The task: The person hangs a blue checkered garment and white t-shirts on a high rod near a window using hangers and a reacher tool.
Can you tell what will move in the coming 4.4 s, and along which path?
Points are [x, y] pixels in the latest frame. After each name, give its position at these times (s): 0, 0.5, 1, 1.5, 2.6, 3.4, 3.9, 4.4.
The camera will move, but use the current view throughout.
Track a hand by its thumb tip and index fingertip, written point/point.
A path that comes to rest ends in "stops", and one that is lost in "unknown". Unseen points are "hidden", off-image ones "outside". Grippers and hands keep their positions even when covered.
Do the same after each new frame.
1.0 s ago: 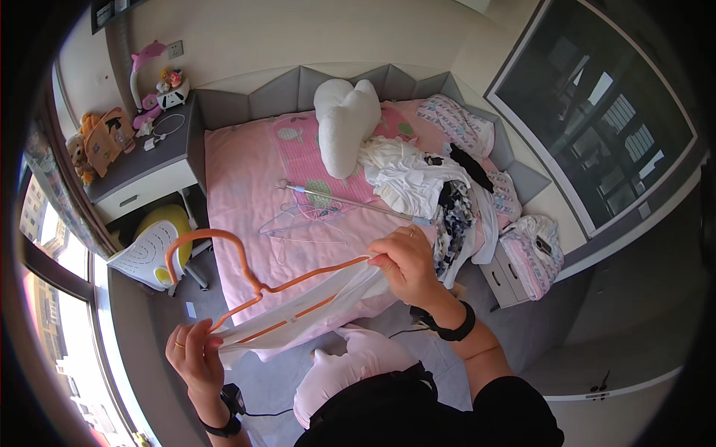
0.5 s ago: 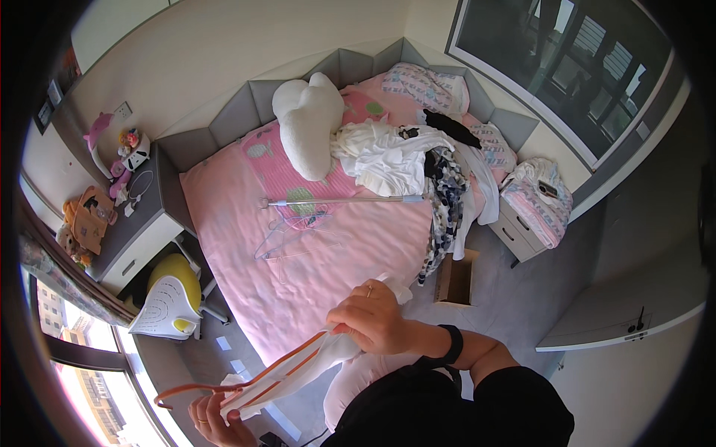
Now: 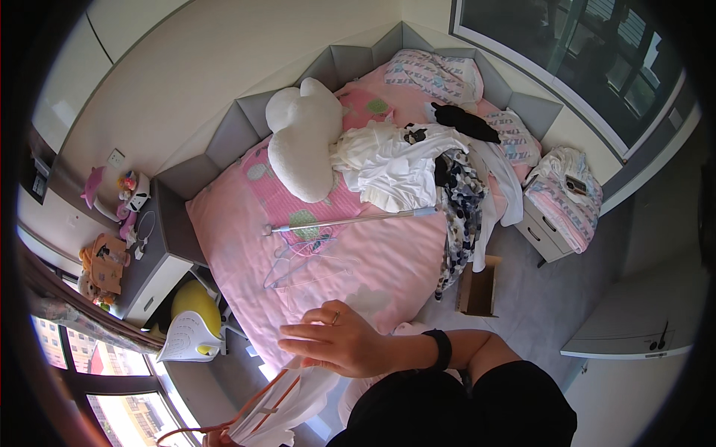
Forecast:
orange hanger: [233, 425] [200, 437] outside outside outside hidden hidden hidden
white t-shirt: [293, 402] [276, 363] [293, 438] outside [269, 414] outside hidden hidden
metal reacher pole: [349, 220] [349, 220] [349, 220] [338, 229] [280, 392] outside hidden hidden
left hand: [218, 435]/[217, 427] [199, 446]/outside outside outside unknown
right hand: [304, 362]/[290, 346] [345, 273]/[339, 261] [382, 235]/[384, 235] [389, 224]/[390, 222] [365, 323]/[375, 319] outside/[375, 440] outside outside

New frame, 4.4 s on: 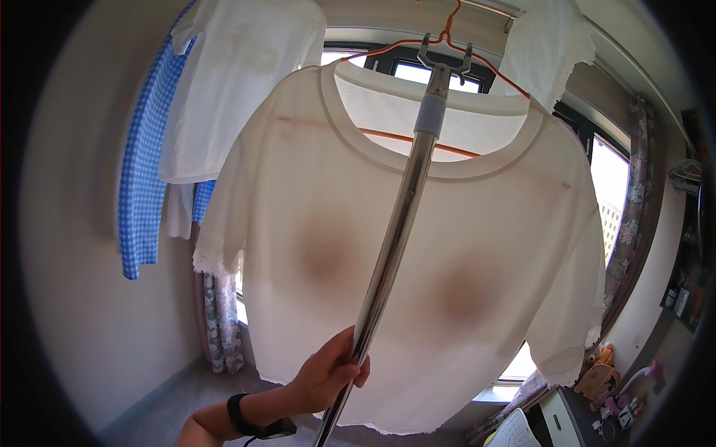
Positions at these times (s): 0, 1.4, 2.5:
orange hanger: [444, 40] outside hidden
white t-shirt: [403, 268] [371, 106] [371, 124]
metal reacher pole: [392, 246] [314, 99] [355, 330]
left hand: [359, 366]/[369, 331] [142, 427]/[130, 419] [159, 402]/[155, 389]
right hand: outside [316, 194]/[314, 214] [278, 430]/[279, 441]

